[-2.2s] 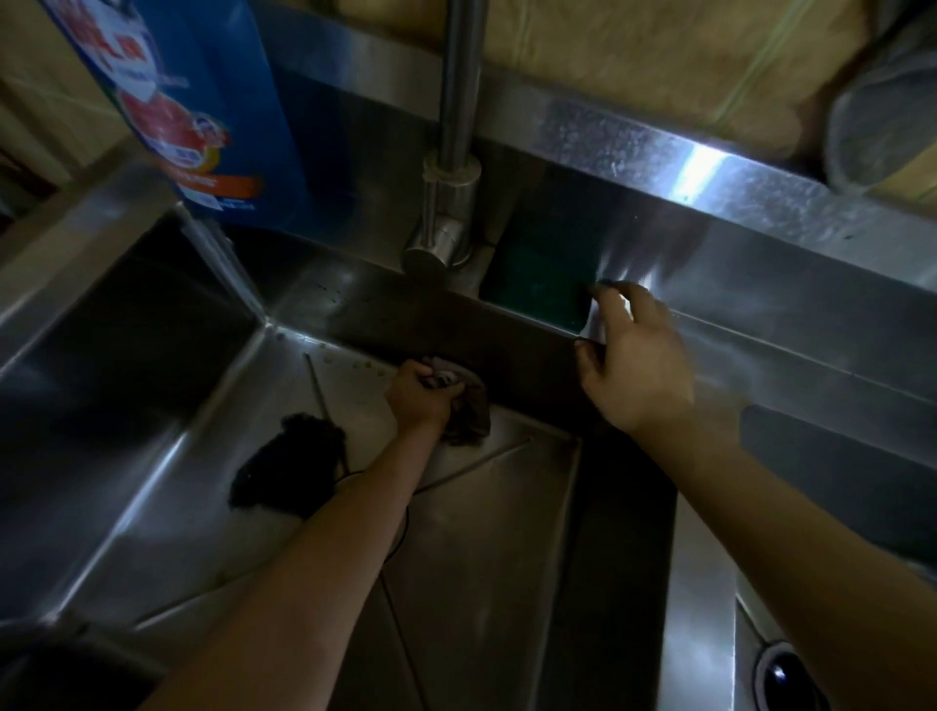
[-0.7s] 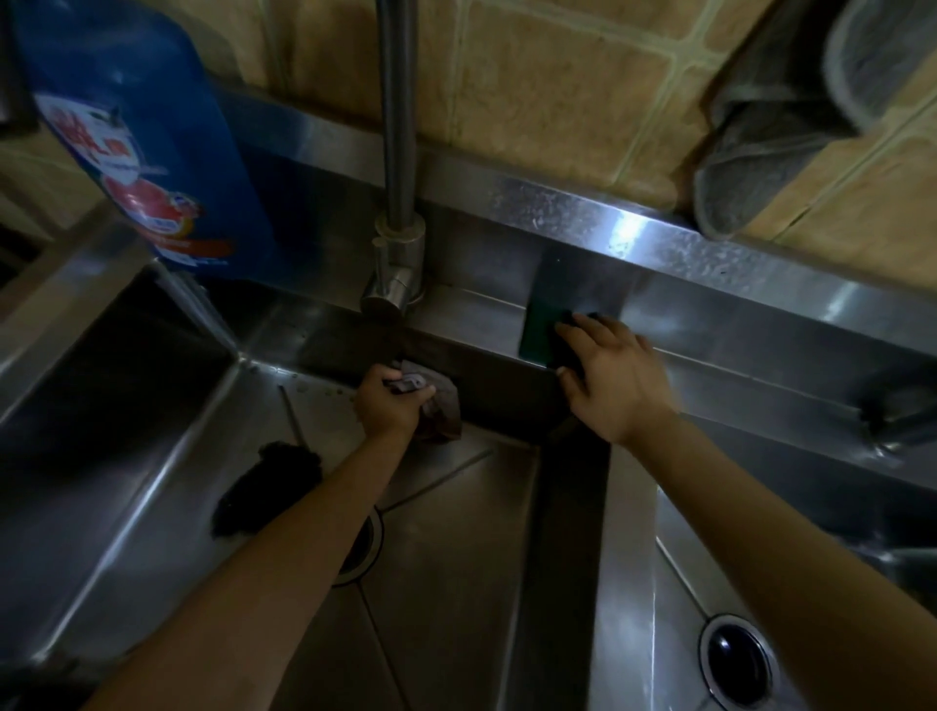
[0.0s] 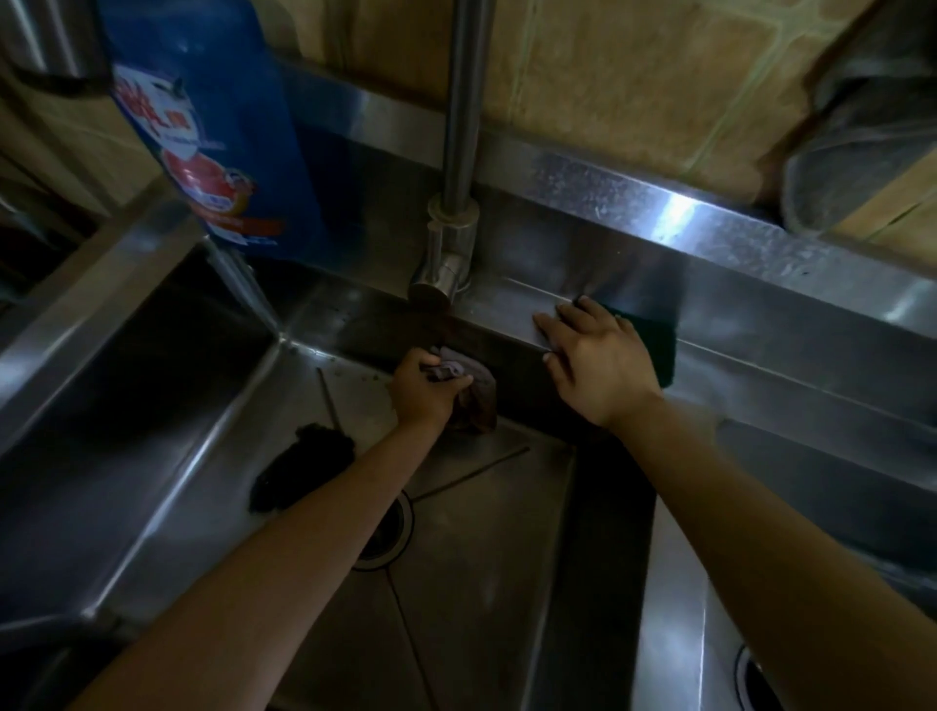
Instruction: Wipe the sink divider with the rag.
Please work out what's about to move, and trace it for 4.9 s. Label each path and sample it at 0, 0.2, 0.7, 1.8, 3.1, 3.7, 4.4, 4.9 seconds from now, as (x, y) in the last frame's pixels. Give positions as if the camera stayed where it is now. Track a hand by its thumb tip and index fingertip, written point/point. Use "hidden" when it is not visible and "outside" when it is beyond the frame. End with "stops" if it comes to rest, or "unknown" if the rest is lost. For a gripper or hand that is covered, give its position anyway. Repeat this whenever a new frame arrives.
brown-grey rag: (467, 387) (468, 388) (469, 388) (472, 382) (451, 400) (446, 403) (466, 415) (447, 413)
green scouring sponge: (647, 343) (669, 353) (661, 348) (672, 358) stops
left hand: (469, 376)/(444, 368) (469, 377)/(444, 368) (470, 377)/(444, 367) (473, 373)/(448, 363) (450, 384)/(427, 374) (444, 388)/(423, 377) (460, 401)/(438, 393) (436, 393)/(423, 391)
right hand: (547, 353)/(539, 307) (566, 360)/(562, 310) (596, 403)/(612, 356) (551, 350)/(538, 306) (522, 333)/(528, 298) (512, 325)/(529, 307) stops

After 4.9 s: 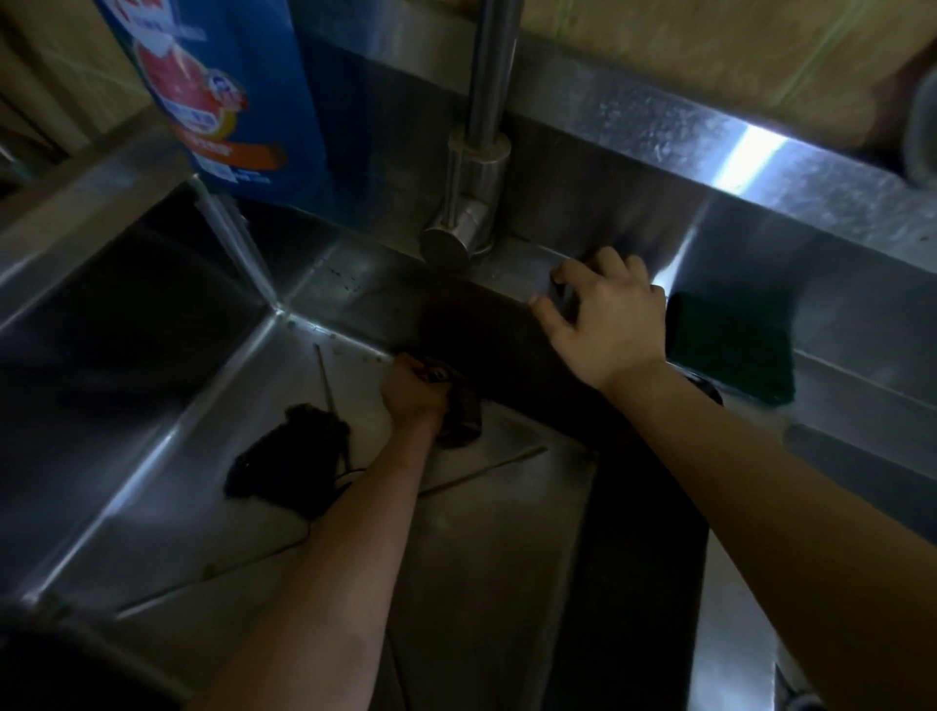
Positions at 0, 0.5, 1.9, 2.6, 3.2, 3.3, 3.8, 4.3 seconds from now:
brown-grey rag: (455, 403) (482, 418) (431, 375) (439, 334) (418, 327) (412, 319) stops
left hand: (444, 380)/(430, 376) (469, 393)/(453, 390) (423, 357)/(395, 349) (430, 311)/(399, 300) (403, 302)/(377, 297) (403, 293)/(373, 286) (392, 295)/(371, 287) (397, 307)/(371, 299)
right hand: (535, 294)/(557, 278) (535, 295)/(557, 274) (533, 295)/(558, 276) (532, 297)/(556, 281) (508, 292)/(520, 266) (500, 289)/(512, 276) (489, 279)/(503, 244) (489, 280)/(507, 241)

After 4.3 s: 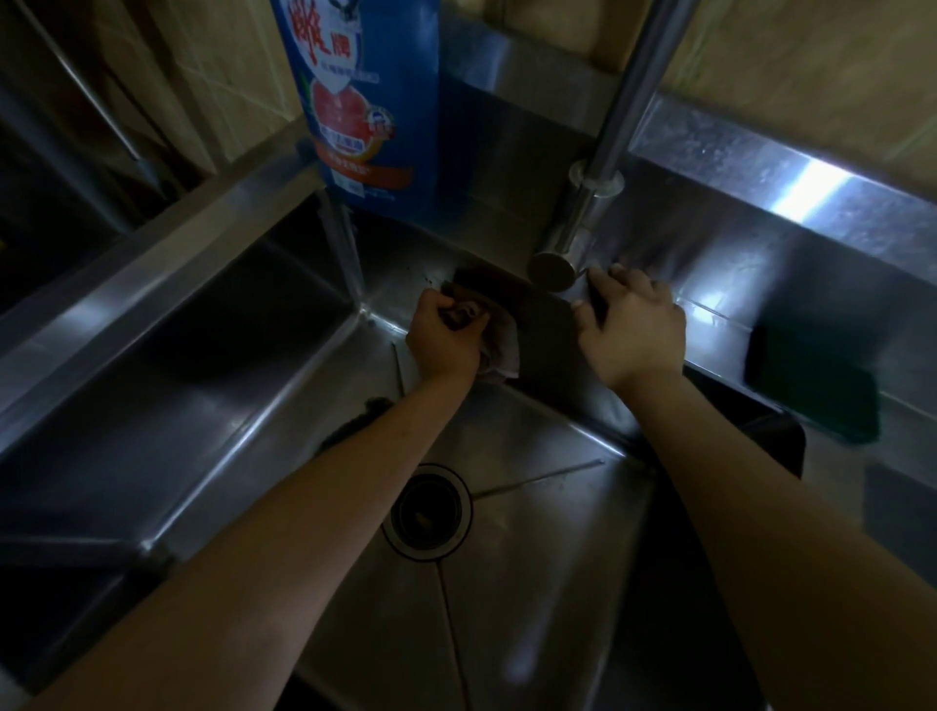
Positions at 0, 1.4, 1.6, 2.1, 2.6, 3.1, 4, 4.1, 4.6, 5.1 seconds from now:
brown-grey rag: (492, 331) (476, 377) (474, 377) (456, 361) (464, 332) (464, 308) (454, 293) (454, 293) (442, 304) (434, 327)
left hand: (483, 316)/(461, 307) (465, 360)/(449, 355) (462, 360)/(445, 351) (449, 339)/(430, 331) (461, 316)/(435, 304) (455, 284)/(429, 272) (445, 266)/(416, 252) (444, 267)/(416, 254) (434, 285)/(412, 272) (430, 310)/(408, 297)
right hand: (579, 300)/(596, 263) (582, 300)/(598, 265) (581, 301)/(597, 262) (579, 300)/(598, 265) (577, 298)/(593, 267) (582, 301)/(597, 265) (578, 301)/(581, 290) (581, 297)/(588, 282) (565, 298)/(590, 272) (560, 291)/(593, 276)

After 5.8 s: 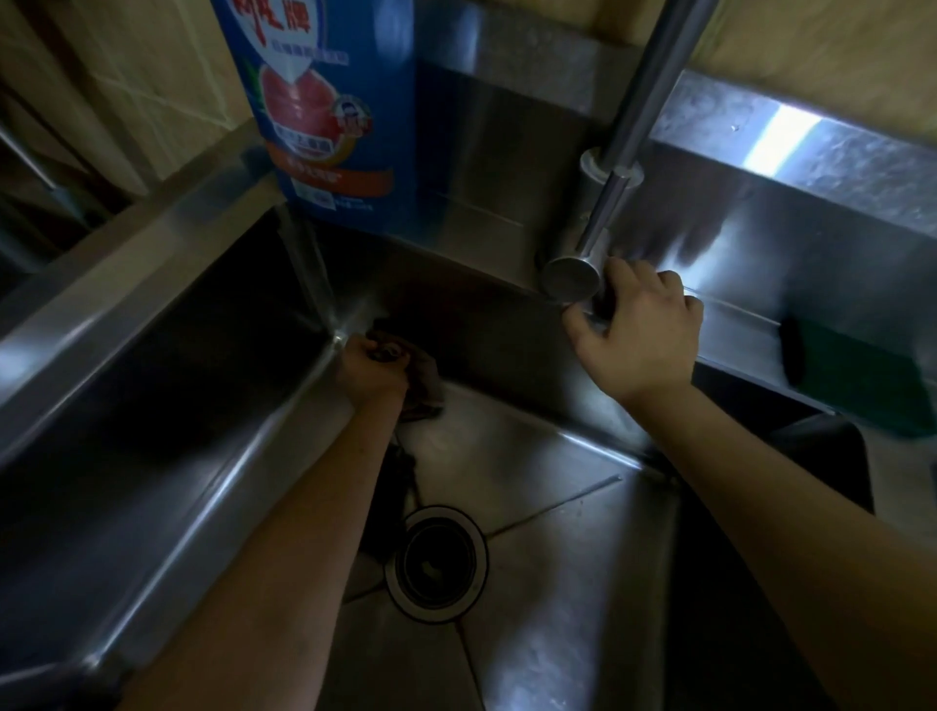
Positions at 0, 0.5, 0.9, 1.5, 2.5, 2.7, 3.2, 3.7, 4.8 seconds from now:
brown-grey rag: (414, 375) (407, 380) (373, 387) (395, 389) (387, 339) (384, 324) (382, 308) (369, 297) (352, 283)
left hand: (404, 355)/(382, 349) (400, 352)/(376, 346) (366, 364)/(340, 357) (395, 371)/(369, 360) (376, 328)/(353, 316) (375, 310)/(352, 292) (374, 291)/(349, 274) (357, 274)/(326, 256) (343, 264)/(311, 246)
right hand: (572, 301)/(603, 281) (529, 360)/(552, 340) (437, 343)/(439, 272) (450, 307)/(462, 206) (462, 320)/(455, 203) (463, 323)/(458, 204) (463, 327)/(457, 206) (460, 332)/(458, 204) (445, 318)/(459, 204)

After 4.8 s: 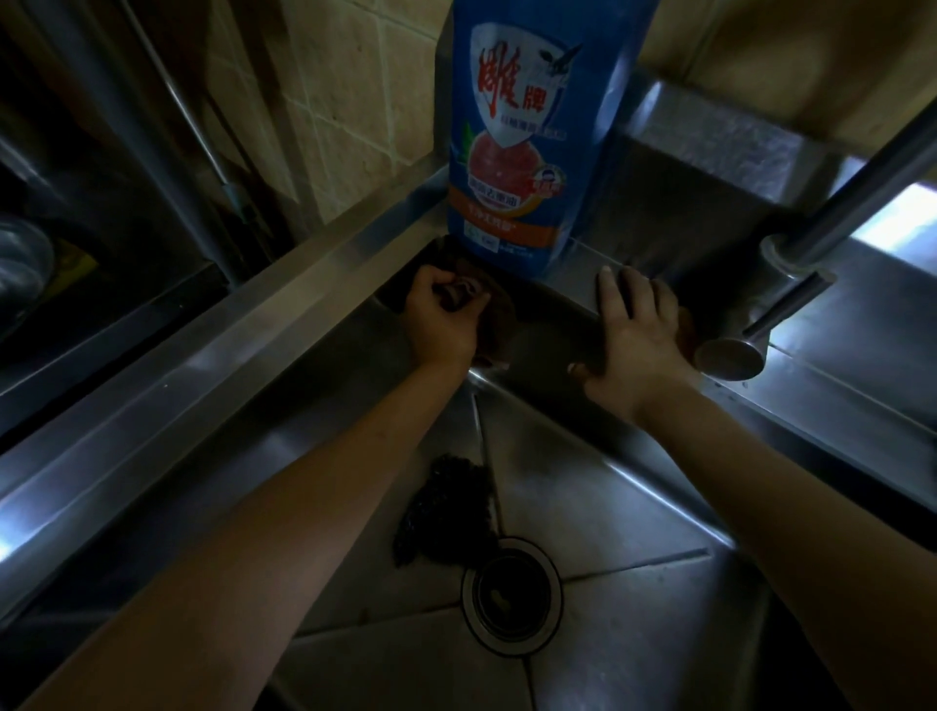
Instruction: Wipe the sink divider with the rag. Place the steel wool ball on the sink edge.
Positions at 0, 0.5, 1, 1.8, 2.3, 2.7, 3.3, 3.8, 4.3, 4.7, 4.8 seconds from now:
brown-grey rag: (486, 315) (488, 315) (482, 330) (465, 369) (464, 379) stops
steel wool ball: (447, 513) (447, 513) (447, 513) (447, 513) (447, 513) (445, 517) (491, 525) (754, 616) outside outside outside
left hand: (482, 297)/(457, 277) (483, 291)/(456, 275) (477, 314)/(456, 298) (467, 356)/(448, 334) (457, 396)/(436, 348) (431, 500)/(435, 453) (458, 521)/(461, 463) (647, 578)/(647, 560) (858, 527)/(853, 485) (876, 518)/(857, 473) (876, 502)/(862, 456)
right hand: (571, 364)/(606, 259) (573, 369)/(606, 259) (573, 376)/(604, 262) (566, 528)/(577, 474) (546, 535)/(558, 481) (479, 587)/(505, 515) (513, 575)/(526, 504) (764, 655)/(761, 580) outside outside outside

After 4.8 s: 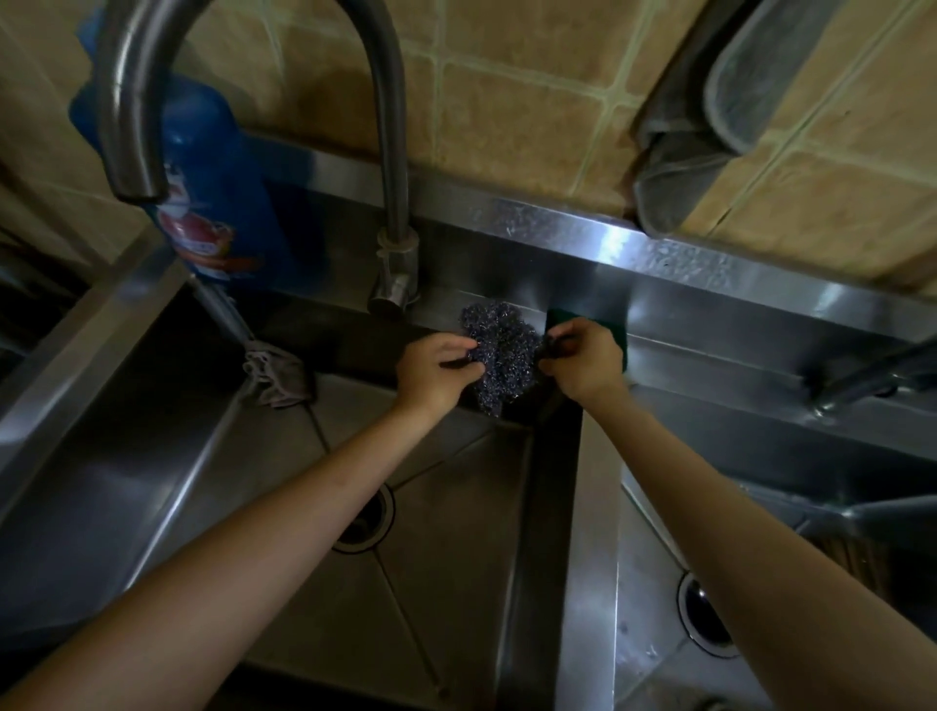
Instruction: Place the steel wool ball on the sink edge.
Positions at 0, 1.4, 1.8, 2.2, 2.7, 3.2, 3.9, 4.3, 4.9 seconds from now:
steel wool ball: (501, 353) (499, 325) (498, 325) (502, 326) (499, 323) (543, 361) (601, 434) (583, 407) (603, 423)
green scouring sponge: (589, 327) (589, 327) (589, 327) (589, 327) (589, 327) (620, 352) (625, 366) (617, 355) (617, 355)
left hand: (481, 365)/(475, 342) (492, 353)/(462, 337) (488, 348)/(456, 325) (495, 353)/(457, 321) (486, 350)/(466, 317) (528, 387)/(511, 354) (581, 454)/(562, 421) (563, 428)/(542, 397) (575, 446)/(564, 418)
right hand: (546, 361)/(550, 338) (558, 343)/(546, 309) (541, 347)/(538, 307) (537, 355)/(535, 320) (514, 380)/(535, 322) (566, 421)/(579, 362) (623, 488)/(635, 430) (609, 448)/(617, 406) (632, 462)/(635, 421)

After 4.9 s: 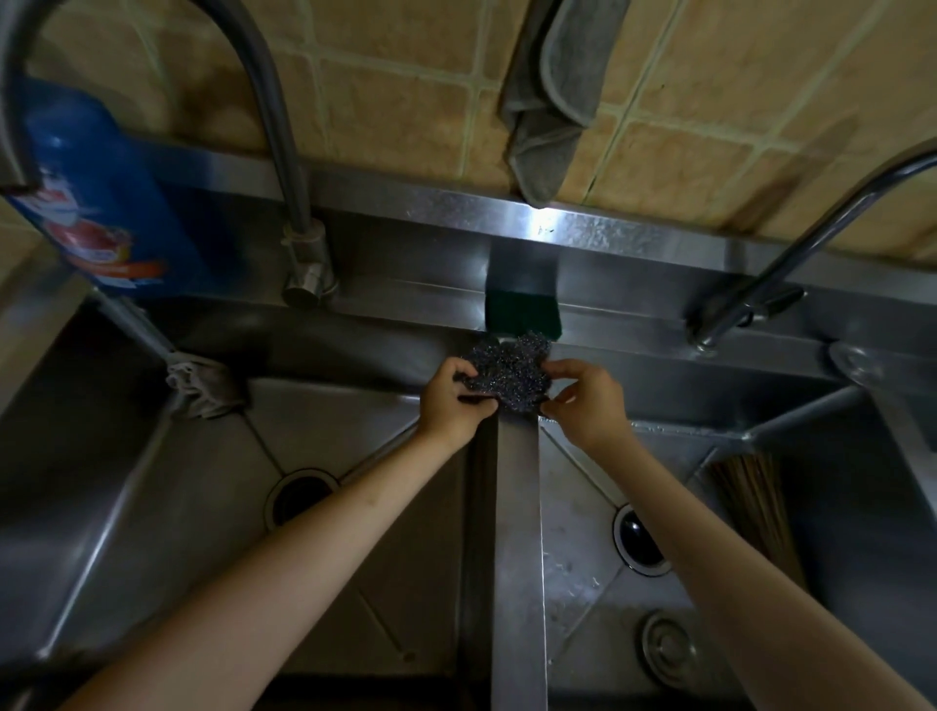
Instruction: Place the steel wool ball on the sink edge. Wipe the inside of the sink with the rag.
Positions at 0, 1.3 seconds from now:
steel wool ball: (509, 372) (535, 356)
left hand: (494, 401)/(480, 376) (333, 427)/(322, 380)
right hand: (544, 406)/(542, 370) (443, 400)/(443, 339)

